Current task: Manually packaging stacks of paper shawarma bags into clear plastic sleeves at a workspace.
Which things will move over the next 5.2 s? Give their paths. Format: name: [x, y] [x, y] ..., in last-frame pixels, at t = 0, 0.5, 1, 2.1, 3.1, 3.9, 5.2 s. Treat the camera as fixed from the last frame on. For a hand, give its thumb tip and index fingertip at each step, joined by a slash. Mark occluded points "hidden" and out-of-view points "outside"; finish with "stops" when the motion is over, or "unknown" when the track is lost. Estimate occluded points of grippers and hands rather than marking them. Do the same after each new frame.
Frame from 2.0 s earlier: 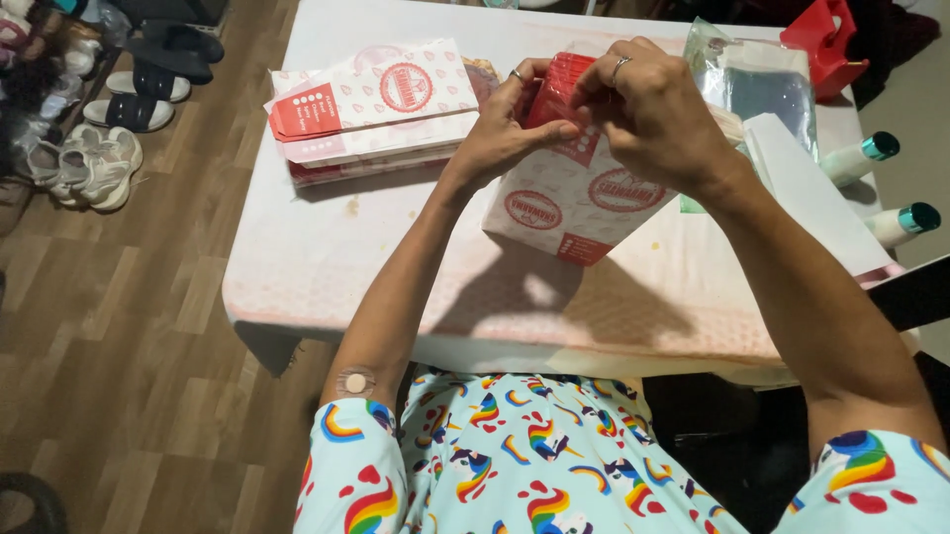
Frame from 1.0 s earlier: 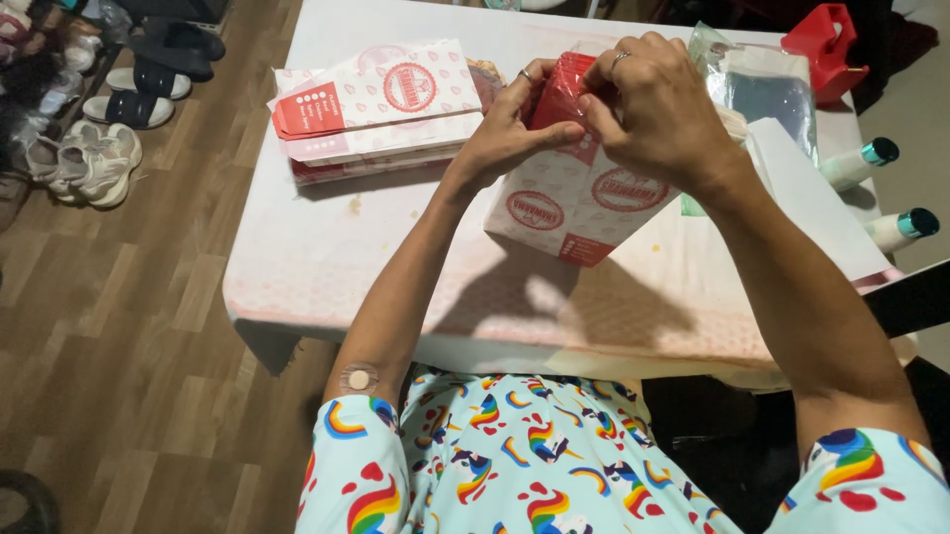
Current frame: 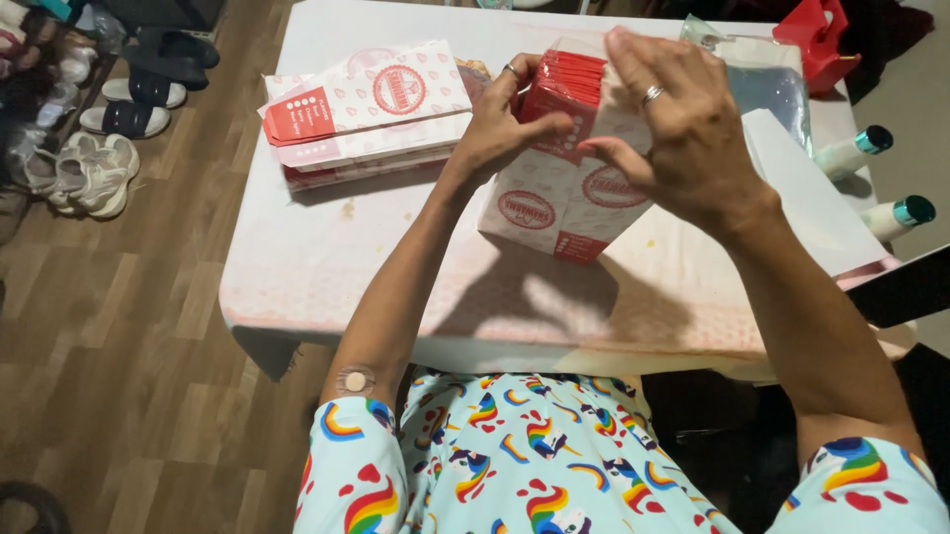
stack of red-and-white shawarma bags in a clear plastic sleeve: [577, 163] [588, 172] [605, 172] [663, 189] [678, 187] [728, 204] [685, 195]
left hand: [574, 121]/[563, 73] [587, 117]/[573, 67] [631, 149]/[677, 60] [669, 178]/[687, 137] [667, 165]/[684, 136] [741, 211]/[740, 131] [677, 194]/[682, 117]
right hand: [578, 147]/[613, 33] [655, 144]/[674, 110] [677, 116]/[696, 92] [751, 205]/[764, 188] [800, 186]/[814, 177] [811, 132]/[800, 128] [720, 97]/[708, 94]

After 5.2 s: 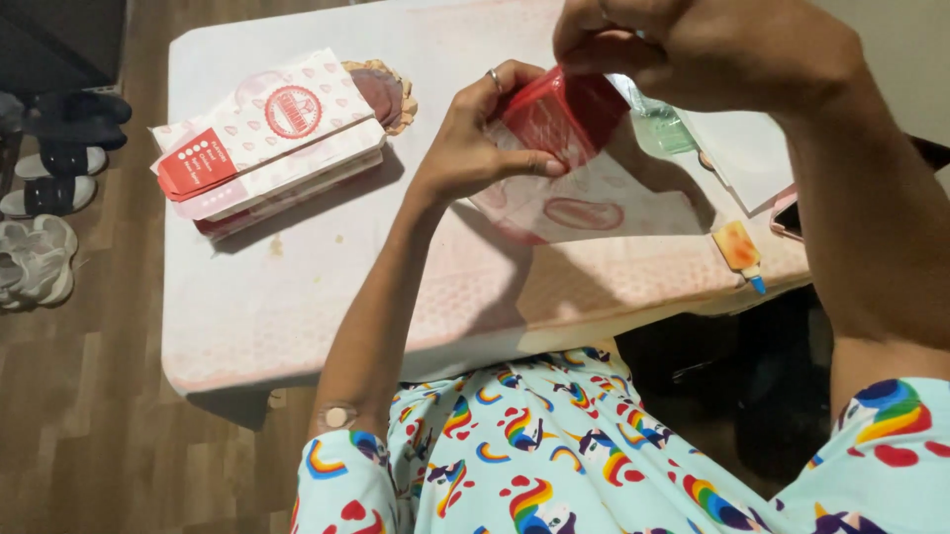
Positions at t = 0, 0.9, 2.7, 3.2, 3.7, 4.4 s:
stack of red-and-white shawarma bags in a clear plastic sleeve: [579, 171] [589, 183] [617, 115] [620, 101] [564, 132] [576, 148]
left hand: [567, 172]/[555, 92] [551, 146]/[552, 109] [513, 118]/[524, 109] [505, 108]/[530, 101] [499, 88]/[544, 69] [534, 104]/[546, 63]
right hand: [586, 63]/[574, 63] [547, 116]/[549, 103] unknown

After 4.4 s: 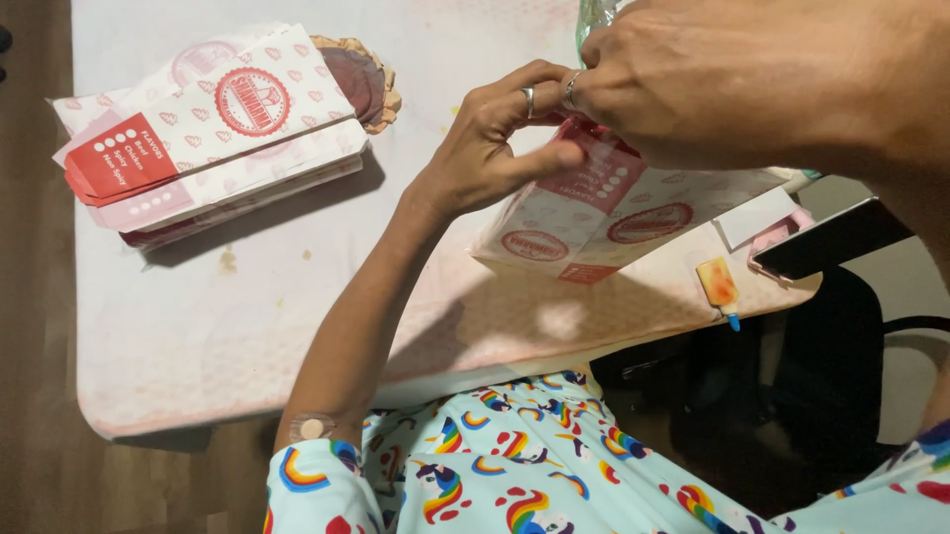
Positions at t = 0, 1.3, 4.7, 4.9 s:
stack of red-and-white shawarma bags in a clear plastic sleeve: [616, 200] [647, 220] [606, 171] [586, 189]
left hand: [584, 153]/[600, 104] [560, 222]/[553, 173] [569, 170]/[574, 85] [565, 166]/[577, 94]
right hand: [614, 111]/[642, 117] [581, 161]/[555, 135] [765, 43]/[750, 26] [674, 128]/[683, 111]

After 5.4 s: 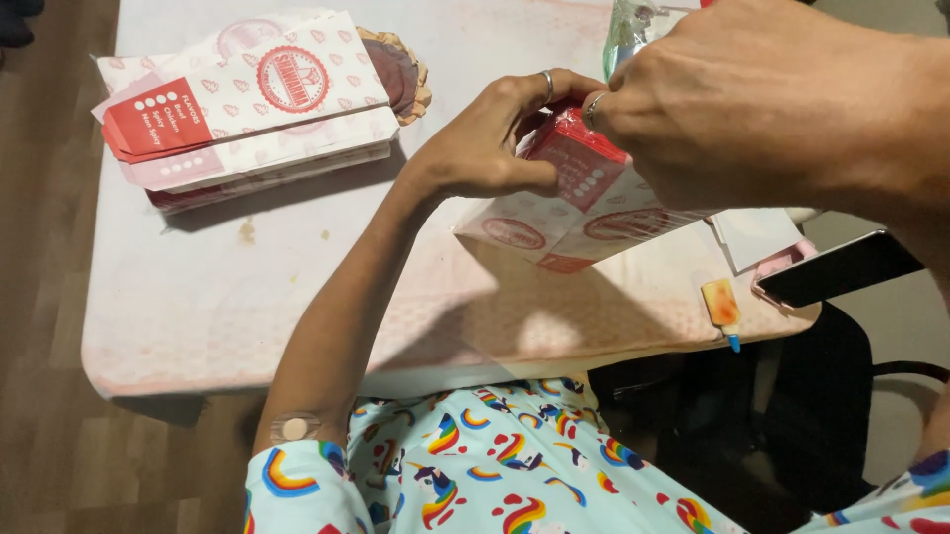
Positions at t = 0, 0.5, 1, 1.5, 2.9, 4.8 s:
stack of red-and-white shawarma bags in a clear plastic sleeve: [591, 197] [601, 200] [624, 217] [622, 214] [660, 129] [666, 117]
left hand: [559, 178]/[609, 102] [595, 172]/[600, 123] [583, 215]/[591, 170] [581, 200]/[598, 130] [630, 135]/[634, 104] [637, 113]/[630, 106]
right hand: [674, 130]/[689, 146] [654, 135]/[635, 124] [613, 140]/[574, 114] [549, 188]/[517, 179] unknown

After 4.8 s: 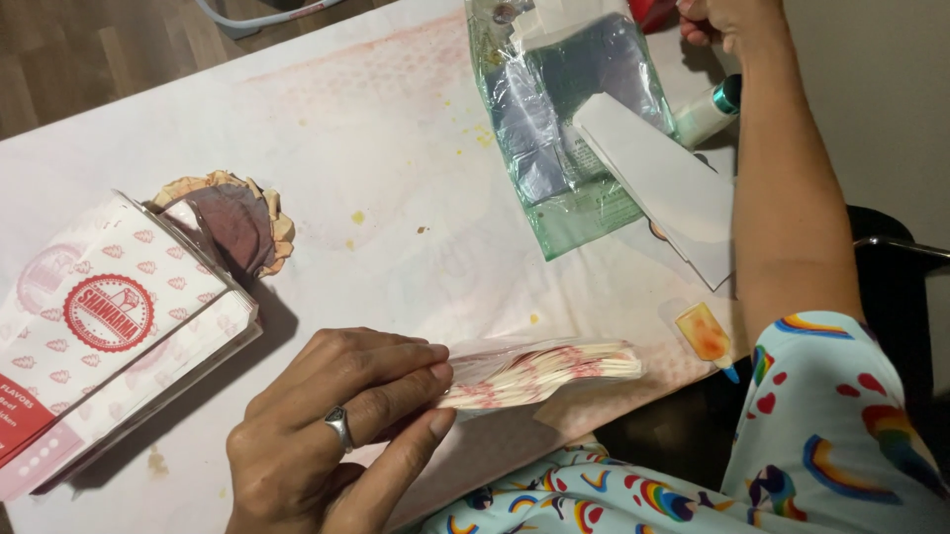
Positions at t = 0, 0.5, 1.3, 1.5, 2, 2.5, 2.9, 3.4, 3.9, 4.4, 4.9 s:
stack of red-and-white shawarma bags in a clear plastic sleeve: [505, 383] [475, 411] [439, 453] [444, 446] [495, 520] [523, 428] [527, 471] [513, 457] [534, 472] [503, 426] [503, 417]
left hand: [457, 405]/[449, 382] [433, 439]/[426, 373] [424, 451]/[433, 378] [444, 403]/[407, 403] [473, 504]/[470, 488] [468, 520]/[466, 482] [496, 487]/[509, 383] [501, 446]/[501, 378] [510, 476]/[504, 459] [518, 436]/[491, 404] [481, 416]/[491, 393]
right hand: [682, 9]/[679, 9] outside [507, 386]/[498, 385] [493, 364]/[490, 348] [491, 473]/[418, 432] [515, 365]/[487, 338] [589, 487]/[559, 432] [589, 442]/[585, 401] outside outside outside/[692, 2]

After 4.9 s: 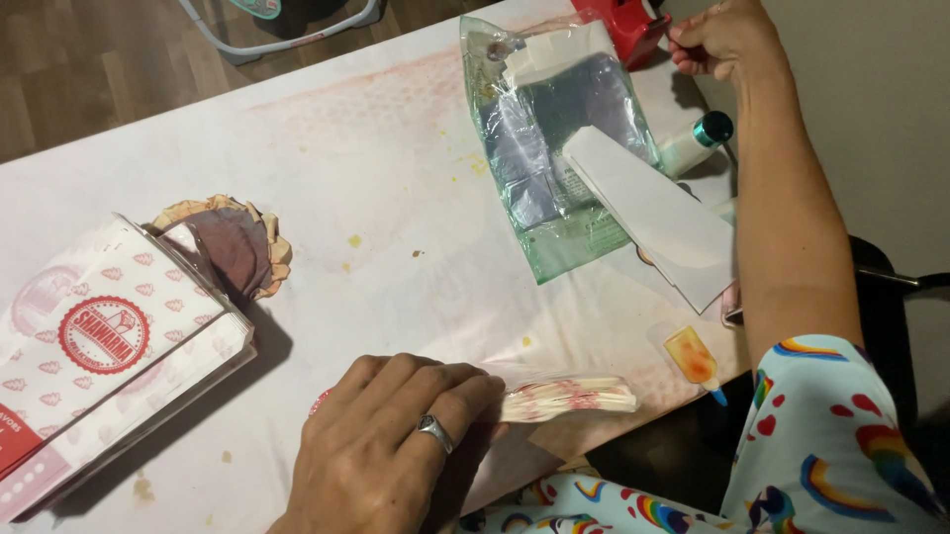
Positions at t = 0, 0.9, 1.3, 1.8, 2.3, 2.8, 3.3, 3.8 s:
stack of red-and-white shawarma bags in a clear plastic sleeve: [508, 403] [505, 374] [466, 406] [462, 404] [485, 438] [514, 438] [500, 437] [460, 398]
left hand: [488, 402]/[496, 382] [473, 369]/[483, 326] [454, 333]/[465, 327] [509, 352]/[457, 332] [514, 365]/[521, 360] [509, 432]/[509, 430] [515, 381]/[523, 323] [625, 439]/[572, 420]
right hand: [672, 32]/[673, 36] [711, 49]/[710, 54] [594, 323]/[620, 340] [574, 303]/[559, 304] [543, 386]/[528, 371] [547, 378]/[523, 360] [640, 406]/[637, 379] [636, 368]/[657, 358]

